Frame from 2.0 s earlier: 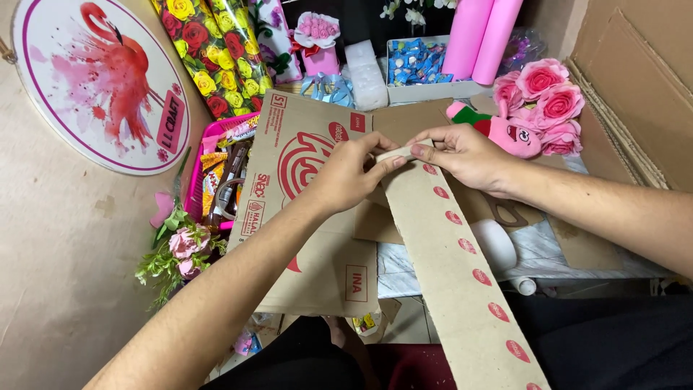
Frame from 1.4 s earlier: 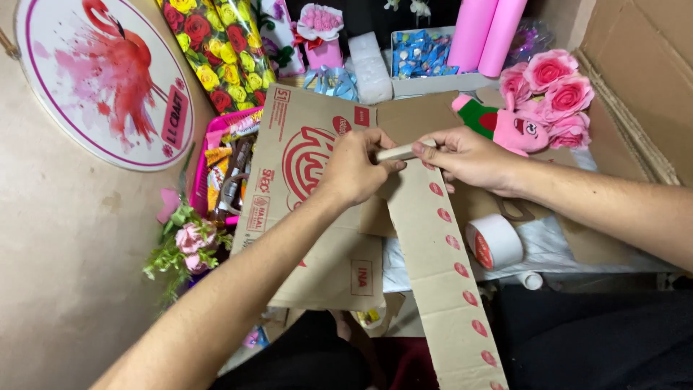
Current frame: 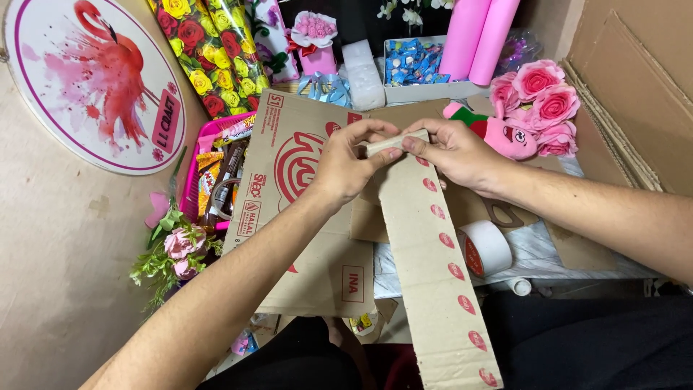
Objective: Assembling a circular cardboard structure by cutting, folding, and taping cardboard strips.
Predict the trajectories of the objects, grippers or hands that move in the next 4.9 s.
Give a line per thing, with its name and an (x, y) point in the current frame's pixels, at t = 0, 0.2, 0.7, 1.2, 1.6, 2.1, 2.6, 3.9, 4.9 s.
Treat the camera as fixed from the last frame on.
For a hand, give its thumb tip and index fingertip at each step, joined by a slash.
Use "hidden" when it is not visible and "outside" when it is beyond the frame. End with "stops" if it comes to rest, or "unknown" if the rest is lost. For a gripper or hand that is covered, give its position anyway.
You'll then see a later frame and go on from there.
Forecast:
cardboard strip with red logos: (430, 258) (432, 257) (431, 257) (435, 251) (436, 249) (411, 239) (429, 224) (410, 207) (415, 213)
left hand: (399, 155)/(395, 132) (401, 156)/(388, 133) (395, 149)/(396, 163) (390, 148)/(391, 158) (397, 168)/(390, 162) (396, 136)/(395, 115) (403, 125)/(405, 119) (385, 110)/(397, 126) (400, 180)/(391, 167)
right hand: (407, 140)/(406, 142) (402, 149)/(397, 136) (404, 156)/(398, 137) (406, 146)/(398, 142) (406, 147)/(401, 148) (400, 129)/(407, 132) (410, 113)/(407, 104) (408, 130)/(399, 109) (401, 166)/(388, 150)

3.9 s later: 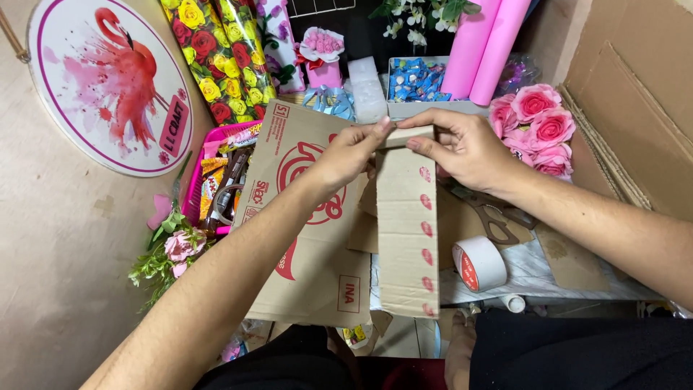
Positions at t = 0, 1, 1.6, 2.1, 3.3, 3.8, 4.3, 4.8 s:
cardboard strip with red logos: (408, 217) (413, 223) (416, 208) (413, 204) (414, 200) (405, 185) (399, 170) (399, 186)
left hand: (388, 122)/(398, 139) (399, 191)/(391, 177) (389, 195)/(379, 166) (395, 181)/(383, 161) (401, 212)/(393, 184) (406, 219)/(401, 177) (406, 200)/(387, 161) (411, 225)/(404, 195)
right hand: (410, 142)/(401, 123) (401, 177)/(389, 161) (393, 175)/(399, 160) (405, 178)/(396, 162) (404, 200)/(386, 182) (398, 176)/(397, 144) (399, 185)/(395, 157) (418, 186)/(383, 182)

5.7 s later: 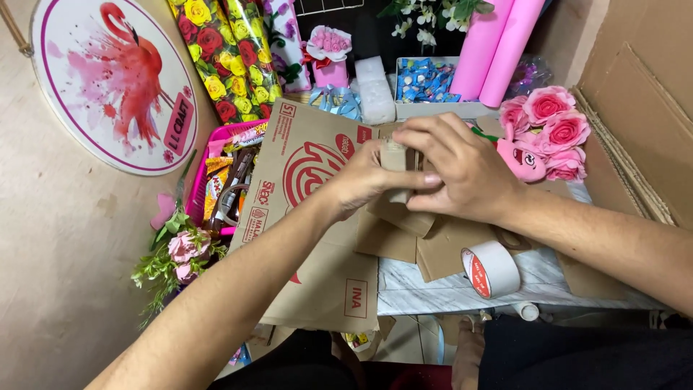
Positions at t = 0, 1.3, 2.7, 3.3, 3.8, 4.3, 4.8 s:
cardboard strip with red logos: (396, 168) (419, 151) (405, 148) (399, 152) (413, 149) (404, 158) (400, 157)
left hand: (433, 185)/(426, 168) (431, 152)/(415, 137) (414, 158)/(397, 141) (429, 168)/(426, 165) (443, 131)/(442, 148) (429, 130)/(427, 157) (411, 133)/(415, 142)
right hand: (408, 187)/(400, 136) (417, 188)/(426, 125) (426, 165)/(415, 134) (411, 187)/(390, 115) (422, 184)/(411, 114) (410, 184)/(398, 113) (411, 186)/(396, 122)

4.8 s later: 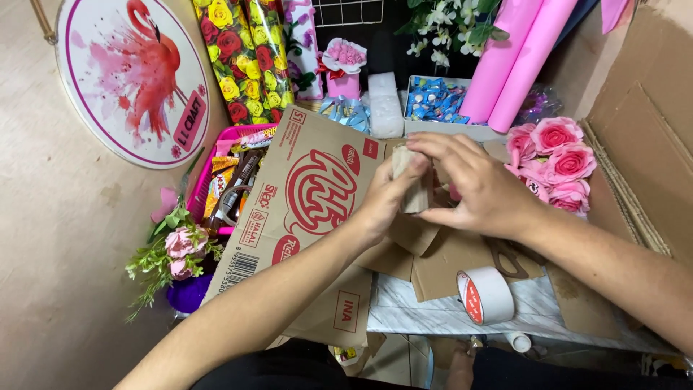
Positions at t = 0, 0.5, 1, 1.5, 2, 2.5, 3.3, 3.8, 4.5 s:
left hand: (426, 157)/(428, 166) (423, 186)/(390, 127) (403, 195)/(378, 159) (399, 188)/(379, 179) (406, 206)/(404, 193) (398, 203)/(392, 173) (407, 211)/(413, 189) (405, 206)/(384, 194) (420, 220)/(408, 195)
right hand: (422, 208)/(412, 146) (440, 206)/(430, 145) (444, 199)/(428, 158) (452, 204)/(427, 163) (453, 211)/(436, 166) (453, 214)/(435, 173) (459, 210)/(433, 175) (459, 212)/(432, 177) (453, 215)/(429, 178)

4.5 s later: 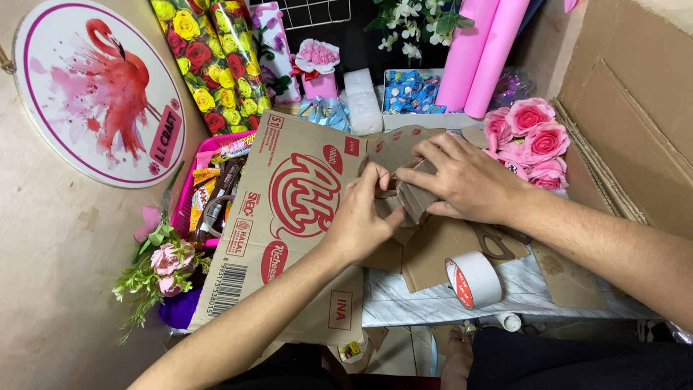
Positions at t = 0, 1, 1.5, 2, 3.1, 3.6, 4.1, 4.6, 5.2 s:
cardboard strip with red logos: (401, 171) (391, 167) (384, 169) (387, 172) (399, 180) (403, 180) (404, 181) (411, 206) (420, 208)
pink plush toy with green shorts: (487, 161) (487, 161) (487, 161) (487, 161) (470, 160) (487, 164) (471, 91) (410, 167) (404, 169)
left hand: (399, 212)/(385, 189) (399, 214)/(396, 192) (393, 215)/(385, 207) (387, 210)/(399, 201) (392, 208)/(389, 203) (396, 208)/(395, 202) stops
right hand: (434, 205)/(406, 170) (423, 195)/(428, 188) (421, 194)/(426, 184) (413, 204)/(419, 192) (458, 209)/(465, 149) (473, 194)/(505, 153) (482, 115)/(475, 92) (426, 177)/(413, 169) (414, 185)/(412, 141)

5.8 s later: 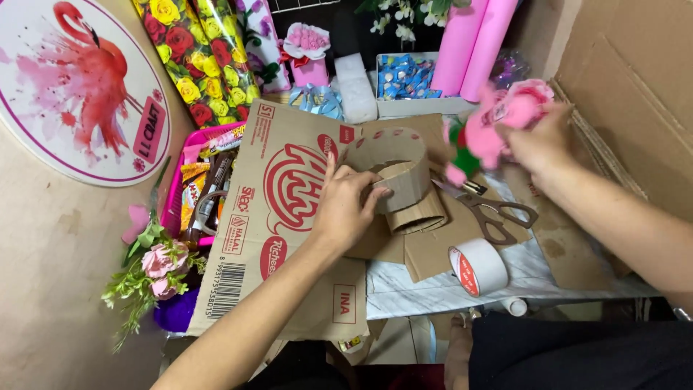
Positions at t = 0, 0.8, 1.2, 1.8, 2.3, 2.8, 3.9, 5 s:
cardboard strip with red logos: (388, 170) (383, 159) (369, 161) (368, 166) (384, 174) (384, 174) (390, 174) (353, 159)
pink plush toy with green shorts: (489, 132) (501, 153) stops
roll of white tape: (478, 266) (478, 266) (478, 266) (478, 266) (478, 266) (478, 266) (469, 252) (466, 212)
left hand: (382, 192)/(379, 188) (370, 156)/(371, 161) (350, 152)/(355, 160) (374, 188)/(363, 187) (394, 189)/(383, 192) (379, 178)/(383, 179) (384, 184)/(370, 151) (366, 181)/(377, 167)
right hand: (504, 132)/(537, 113) (413, 148)/(405, 157) (390, 148)/(390, 166) (476, 217)/(487, 210) (479, 222)/(492, 215) (503, 181)/(500, 173) (463, 254)/(457, 239) (463, 196)/(464, 189)

